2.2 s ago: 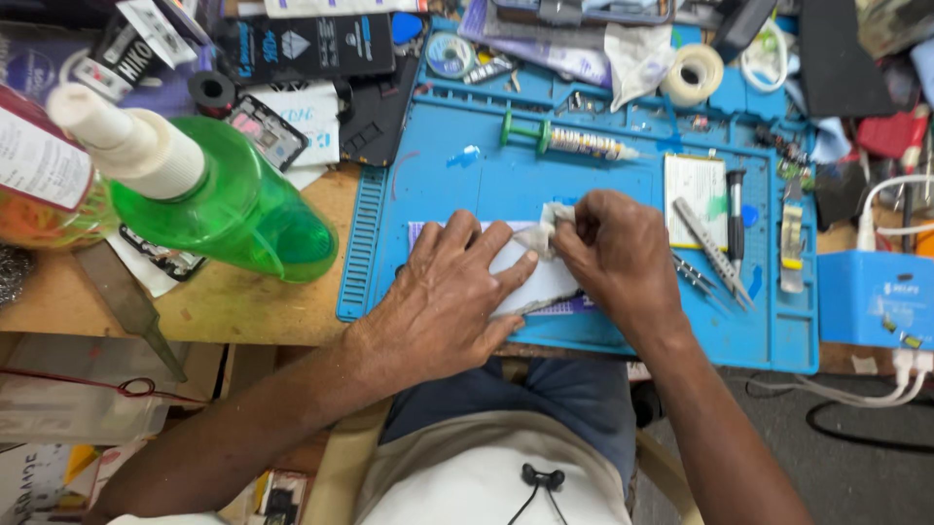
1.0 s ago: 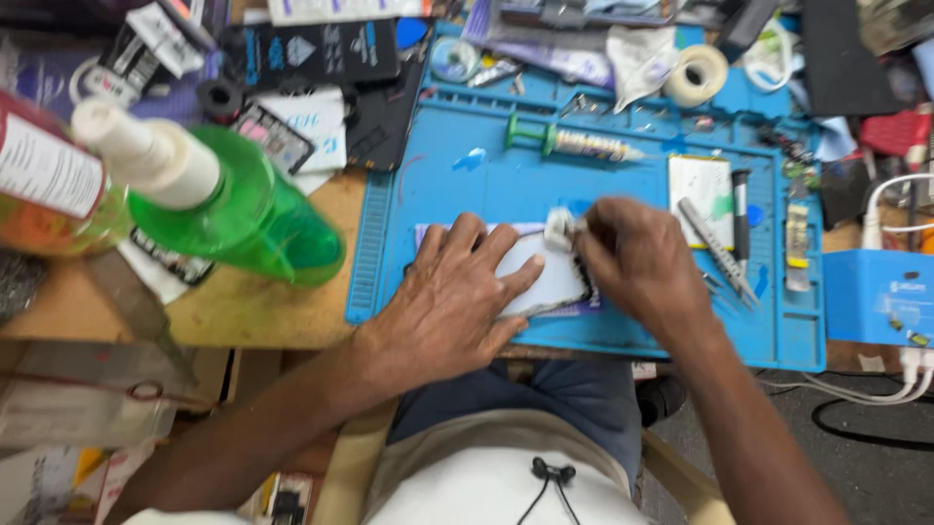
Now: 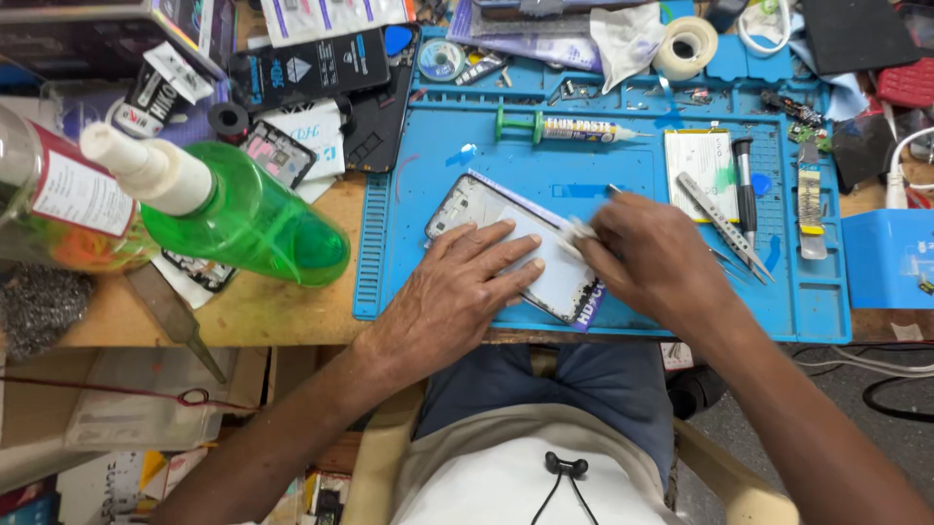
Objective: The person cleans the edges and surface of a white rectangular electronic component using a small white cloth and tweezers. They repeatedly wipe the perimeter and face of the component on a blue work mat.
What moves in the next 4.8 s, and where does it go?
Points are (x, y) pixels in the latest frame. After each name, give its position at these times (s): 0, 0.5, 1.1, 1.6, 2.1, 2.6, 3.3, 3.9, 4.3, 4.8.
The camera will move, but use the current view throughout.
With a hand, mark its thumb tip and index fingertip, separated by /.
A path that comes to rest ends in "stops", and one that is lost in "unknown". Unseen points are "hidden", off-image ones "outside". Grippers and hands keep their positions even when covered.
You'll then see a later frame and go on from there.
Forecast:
white phone frame: (511, 246) (515, 248) (517, 251) (512, 250) (512, 244) (505, 252) (506, 254) (502, 259) (498, 263) (496, 252)
small white cloth: (579, 232) (565, 224) (489, 191) (485, 187) (485, 185) (496, 199) (478, 204) (492, 211) (498, 212) (502, 221)
left hand: (507, 296)/(538, 267) (515, 299)/(537, 270) (517, 298)/(536, 270) (514, 293)/(535, 264) (507, 304)/(534, 267) (491, 282)/(453, 171) (492, 286)/(454, 165) (488, 280)/(451, 158) (483, 288)/(449, 167) (485, 276)/(447, 150)
right hand: (577, 243)/(591, 241) (566, 233)/(583, 229) (504, 199)/(519, 192) (486, 194)/(508, 186) (484, 200)/(511, 188) (522, 204)/(506, 192) (507, 212)/(494, 202) stops

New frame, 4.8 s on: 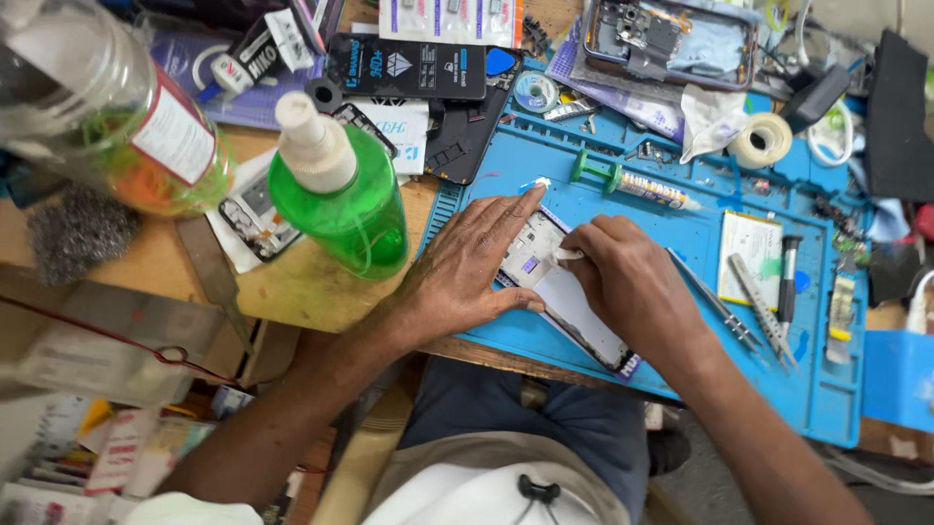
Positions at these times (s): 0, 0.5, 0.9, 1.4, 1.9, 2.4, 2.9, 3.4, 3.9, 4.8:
white phone frame: (559, 284) (560, 296) (565, 288) (566, 284) (565, 290) (563, 290) (572, 292) (577, 281) (582, 296) (573, 302)
small white cloth: (565, 255) (578, 262) (536, 226) (571, 258) (558, 234) (581, 263) (560, 245) (609, 271) (707, 349) (643, 311)
left hand: (538, 304)/(539, 176) (536, 313)/(535, 191) (540, 312)/(536, 188) (542, 306)/(539, 184) (534, 314)/(540, 196) (539, 310)/(540, 188) (542, 312)/(549, 196) (545, 305)/(556, 192) (578, 363)/(633, 291) (591, 369)/(618, 300)
right hand: (564, 246)/(567, 233) (604, 276)/(590, 265) (570, 246)/(554, 231) (580, 253)/(568, 245) (575, 259)/(561, 247) (610, 288)/(579, 260) (584, 253)/(579, 247) (637, 285)/(629, 277) (726, 353)/(729, 338) (649, 304)/(652, 296)

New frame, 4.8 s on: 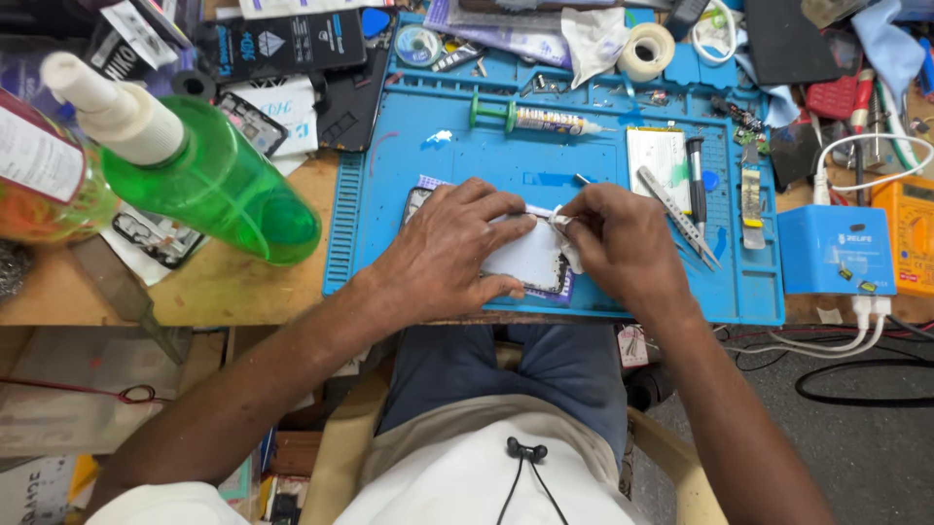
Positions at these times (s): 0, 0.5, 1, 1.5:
small white cloth: (565, 238) (580, 176) (679, 102) (613, 158)
long dark metal tweezers: (598, 193) (598, 193) (716, 193) (656, 248)
left hand: (516, 300)/(528, 228) (488, 297)/(501, 216) (461, 290)/(467, 207) (504, 304)/(531, 226)
right hand: (566, 228)/(567, 220) (660, 184)/(663, 161) (714, 216)/(715, 174) (654, 265)/(656, 207)

